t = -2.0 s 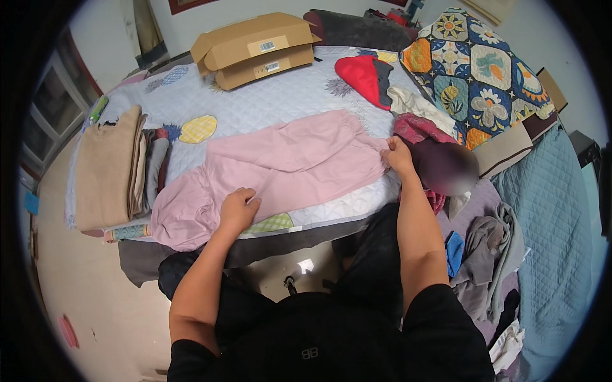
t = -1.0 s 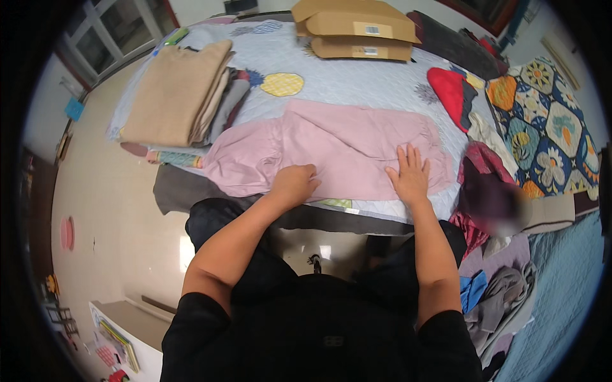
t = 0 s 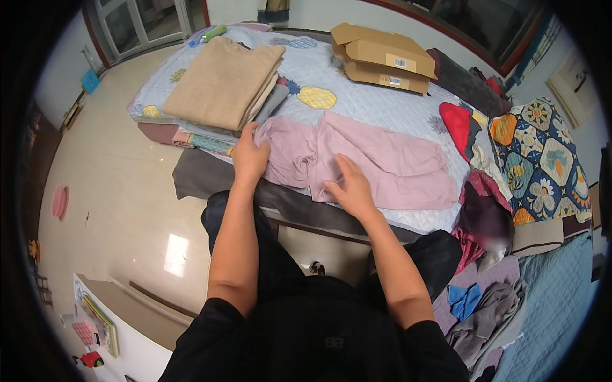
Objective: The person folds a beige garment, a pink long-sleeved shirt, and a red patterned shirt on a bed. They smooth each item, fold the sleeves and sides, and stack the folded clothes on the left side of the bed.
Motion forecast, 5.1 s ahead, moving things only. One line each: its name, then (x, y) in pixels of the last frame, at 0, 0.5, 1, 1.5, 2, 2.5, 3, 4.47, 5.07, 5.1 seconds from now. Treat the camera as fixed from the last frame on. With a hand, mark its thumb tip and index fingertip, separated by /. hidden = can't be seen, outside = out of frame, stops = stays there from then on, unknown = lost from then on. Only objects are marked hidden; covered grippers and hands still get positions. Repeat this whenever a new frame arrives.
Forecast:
pink long-sleeved shirt: (352, 162) (373, 163) (381, 166) (380, 166) (379, 168) (378, 166) (367, 165) (402, 174) stops
left hand: (264, 141)/(256, 123) (296, 123)/(298, 111) (332, 173)/(330, 150) (333, 186)/(332, 161) (325, 158)/(305, 142) (314, 157)/(311, 146) (304, 151)/(303, 139) (364, 191)/(364, 178) (383, 174)/(375, 163) (380, 173)/(372, 161)
right hand: (326, 184)/(338, 156) (334, 146)/(344, 131) (374, 154)/(387, 143) (339, 156)/(352, 134) (370, 168)/(385, 152) (400, 184)/(413, 172) (354, 156)/(370, 135) (435, 171)/(431, 168) (429, 182)/(437, 177) (425, 182)/(432, 176)

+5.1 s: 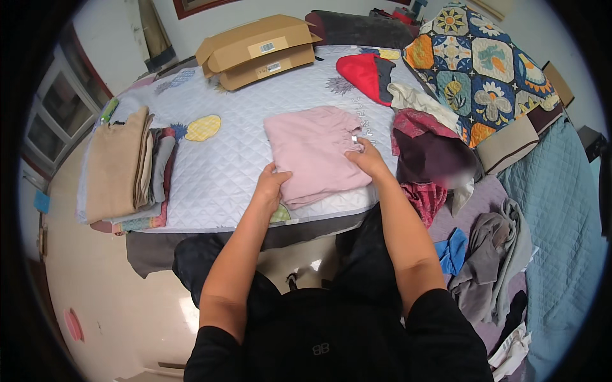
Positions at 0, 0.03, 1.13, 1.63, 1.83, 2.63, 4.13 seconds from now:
pink long-sleeved shirt: (318, 155) (316, 155) (280, 174) (280, 174) (280, 174) (285, 177) (288, 199)
left hand: (291, 172)/(283, 162) (286, 172)/(278, 162) (277, 181)/(258, 159) (261, 157)/(245, 142) (260, 155)/(240, 141) (257, 185)/(255, 177) (243, 204)/(241, 187)
right hand: (349, 153)/(360, 141) (344, 155)/(354, 143) (273, 163)/(284, 140) (274, 159)/(284, 138) (275, 159)/(285, 138) (331, 170)/(334, 161) (329, 206)/(331, 186)

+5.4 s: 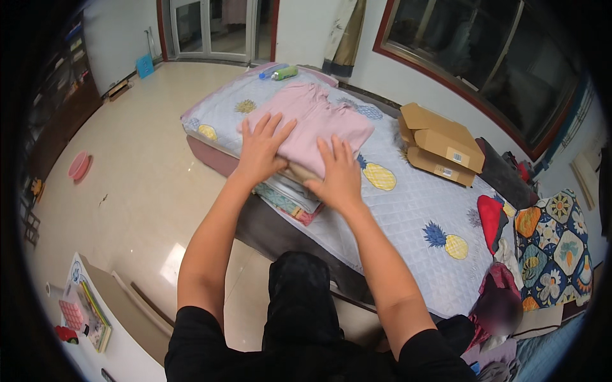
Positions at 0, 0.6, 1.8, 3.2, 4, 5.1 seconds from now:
pink long-sleeved shirt: (308, 122) (322, 125) (336, 137) stops
red patterned shirt: (497, 301) (497, 301) (498, 304) (429, 248) (432, 243) (423, 229)
left hand: (282, 162)/(294, 121) (279, 164)/(294, 128) (374, 280)/(386, 260) (369, 201)/(378, 203) (404, 217)/(394, 213) (392, 254)/(402, 239)
right hand: (310, 183)/(321, 140) (310, 181)/(316, 142) (475, 309)/(489, 307) (446, 281)/(448, 267) (476, 257)/(478, 247) (431, 268)/(435, 254)

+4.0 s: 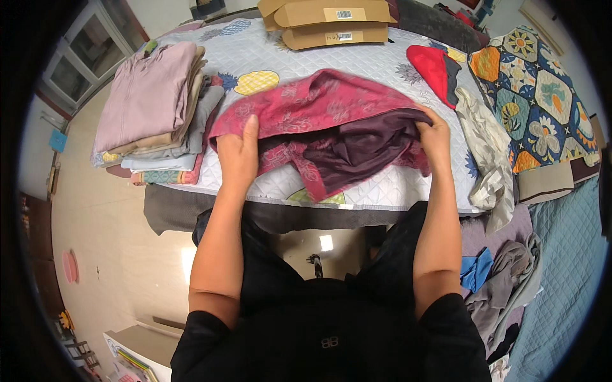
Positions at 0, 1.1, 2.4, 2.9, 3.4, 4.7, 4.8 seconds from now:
red patterned shirt: (325, 129) (326, 113) (344, 141) (338, 144) (337, 145) (344, 166) (342, 172)
left hand: (256, 120)/(250, 121) (300, 161)/(303, 137) (293, 138)/(275, 114) (274, 171)/(269, 165) (304, 141)/(291, 123) (325, 233)/(330, 222) (346, 232)/(353, 222)
right hand: (418, 120)/(416, 105) (367, 153)/(365, 134) (388, 165)/(394, 145) (381, 177)/(383, 165) (378, 208)/(377, 200) (407, 159)/(415, 148) (400, 160)/(403, 151)

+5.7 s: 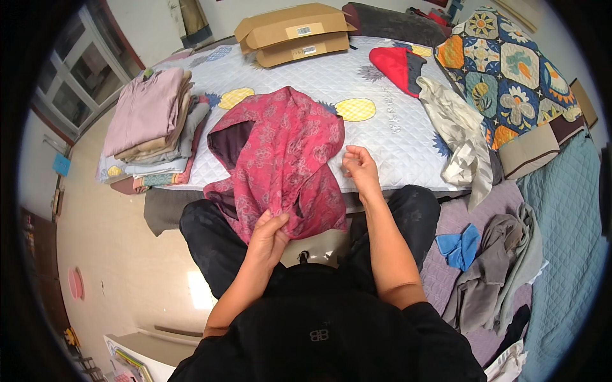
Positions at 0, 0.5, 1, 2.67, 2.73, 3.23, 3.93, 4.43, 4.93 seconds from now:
red patterned shirt: (279, 162) (274, 170) (288, 159) (315, 159) (312, 158) (317, 157) (314, 153) (314, 149) (314, 146)
left hand: (285, 214)/(288, 195) (250, 228)/(253, 201) (240, 180)/(232, 140) (254, 123)/(255, 122) (260, 125)/(260, 123) (251, 111)/(255, 110) (241, 102)/(239, 106) (235, 104)/(228, 102) (260, 108)/(257, 107)
right hand: (343, 159)/(344, 151) (323, 154)/(314, 147) (373, 92)/(371, 80) (394, 138)/(399, 126) (395, 137)/(399, 127) (398, 101)/(396, 100) (388, 126)/(397, 110) stops

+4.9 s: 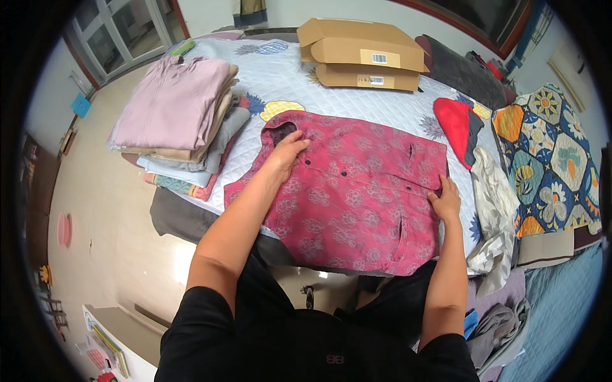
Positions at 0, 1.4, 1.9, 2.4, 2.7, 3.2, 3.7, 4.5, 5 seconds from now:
red patterned shirt: (352, 189) (343, 181) (345, 181) (350, 185) (350, 185) (356, 187) (357, 189) (357, 192) (353, 194)
left hand: (309, 138)/(304, 132) (300, 156)/(305, 150) (292, 153)/(298, 143) (330, 198)/(332, 177) (333, 240)/(336, 202) (312, 227)/(316, 220) (315, 225)/(306, 221) (314, 252)/(326, 245) (315, 261)/(315, 254)
right hand: (430, 195)/(443, 175) (287, 98)/(287, 97) (278, 127)/(290, 108) (359, 205)/(376, 182) (419, 221)/(436, 209) (425, 253)/(433, 249) (420, 260)/(421, 260) (432, 262)/(434, 260) (423, 246)/(433, 236)

